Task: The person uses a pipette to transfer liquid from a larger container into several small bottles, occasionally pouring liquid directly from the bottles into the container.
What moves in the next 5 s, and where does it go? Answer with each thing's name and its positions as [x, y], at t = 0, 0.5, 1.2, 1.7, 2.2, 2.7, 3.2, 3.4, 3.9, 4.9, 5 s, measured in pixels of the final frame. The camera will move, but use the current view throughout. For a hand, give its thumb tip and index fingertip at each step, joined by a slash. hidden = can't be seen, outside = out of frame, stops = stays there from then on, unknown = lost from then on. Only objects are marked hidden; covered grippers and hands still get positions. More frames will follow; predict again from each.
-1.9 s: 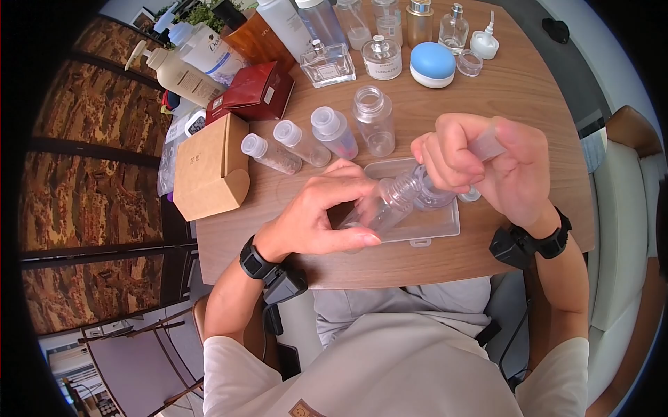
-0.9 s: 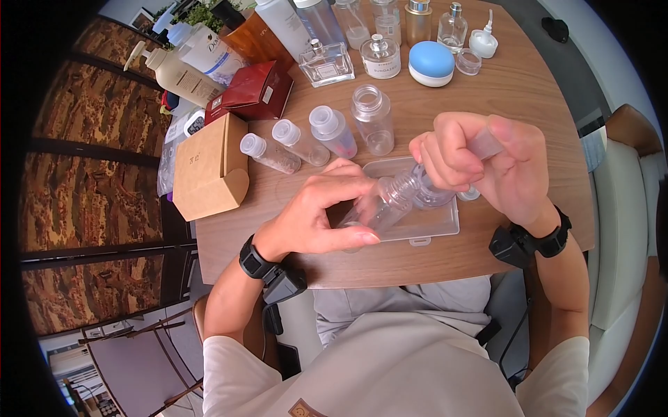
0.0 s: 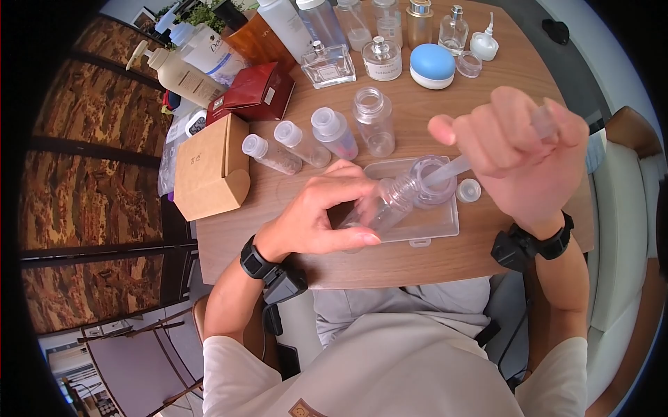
plastic pipette: [475, 158] [491, 132] [482, 129] [482, 129] [482, 130] [485, 129] [465, 140] [457, 148] [457, 153] [455, 158] [455, 159]
left hand: [373, 245]/[384, 199] [375, 244]/[373, 208] [375, 245]/[379, 204] [375, 246]/[382, 201] stops
right hand: [552, 99]/[540, 152] [547, 70]/[558, 112] [526, 78]/[537, 104] unknown

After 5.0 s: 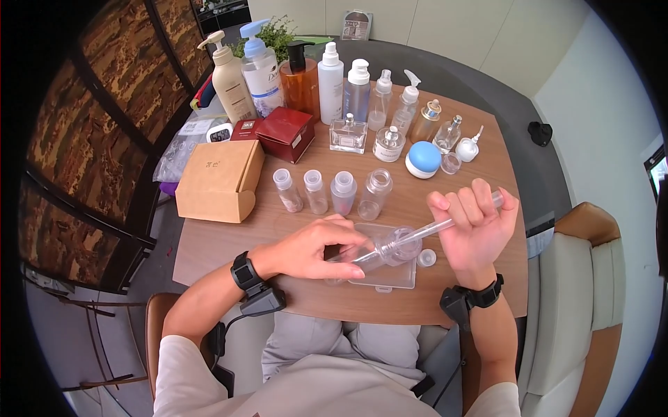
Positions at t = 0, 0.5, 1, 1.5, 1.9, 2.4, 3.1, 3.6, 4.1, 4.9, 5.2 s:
clear plastic bottle: [360, 260] [359, 259] [359, 259] [358, 257] [357, 256] [359, 249] [354, 241] [355, 242] [357, 243] [356, 248] [358, 250]
plastic pipette: [427, 230] [426, 231] [426, 230] [430, 227] [466, 217] [441, 232] [424, 236] [422, 236] [423, 236] [457, 218] [451, 215]
left hand: [359, 277]/[370, 251] [357, 277]/[369, 251] [357, 277]/[369, 252] [358, 273]/[368, 250] [355, 275]/[363, 248] [355, 267]/[354, 256] [350, 261]/[363, 244] [353, 262]/[361, 247] [354, 262]/[356, 252] [354, 268]/[355, 251] [353, 270]/[366, 244]
right hand: [505, 184]/[488, 215] [503, 184]/[486, 215] [504, 186]/[487, 217] [509, 182]/[491, 213] [529, 182]/[513, 210] [515, 201]/[487, 229] [467, 196]/[447, 233] [469, 195]/[447, 232] [463, 204]/[450, 233] [515, 181]/[506, 209] [501, 180]/[499, 202]

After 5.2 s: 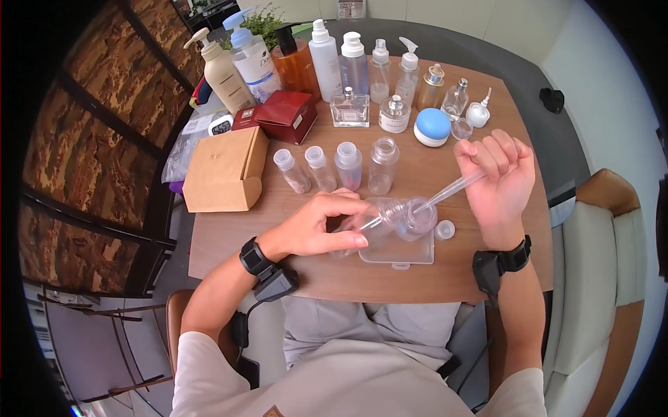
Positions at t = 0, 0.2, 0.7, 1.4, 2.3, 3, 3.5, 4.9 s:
plastic pipette: [466, 180] [467, 179] [467, 180] [467, 178] hidden [466, 178] hidden [450, 188]
left hand: [365, 247]/[376, 219] [364, 249]/[378, 219] [364, 249]/[380, 219] [365, 247]/[376, 217] [365, 245]/[374, 218] [364, 247]/[378, 216] [368, 245]/[361, 231] [361, 237]/[379, 220]

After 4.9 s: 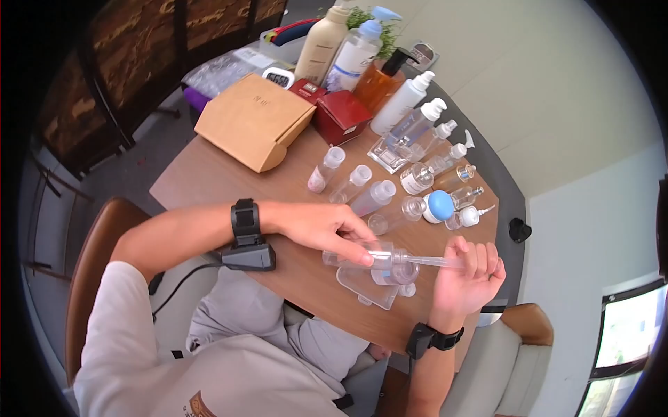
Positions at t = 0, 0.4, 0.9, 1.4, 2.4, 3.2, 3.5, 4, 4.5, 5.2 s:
plastic pipette: [444, 263] [438, 263] [434, 265] [434, 263] [461, 266] [429, 268] [427, 273] [427, 273] [427, 273] hidden
small translucent bottle cap: [408, 289] [408, 289] [408, 289] [408, 289] [408, 289] [408, 289] [408, 289] [408, 289] [416, 288] [414, 248]
right hand: [502, 256]/[488, 273] [503, 263]/[484, 280] [504, 273]/[480, 288] [502, 268]/[482, 285] [513, 266]/[499, 284] [491, 271]/[467, 281] [508, 263]/[479, 261] [439, 277]/[437, 260] [417, 299]/[422, 284] [432, 274]/[423, 242]

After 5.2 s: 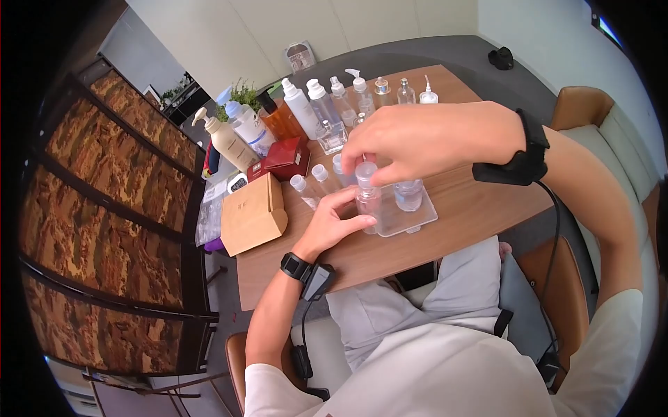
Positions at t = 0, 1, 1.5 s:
small translucent bottle cap: [366, 172] [361, 189] [358, 192]
left hand: [373, 221]/[376, 196] [370, 222]/[370, 202] [368, 229]/[373, 213]
right hand: [376, 173]/[355, 165] [371, 192]/[379, 166] [365, 197]/[363, 175]

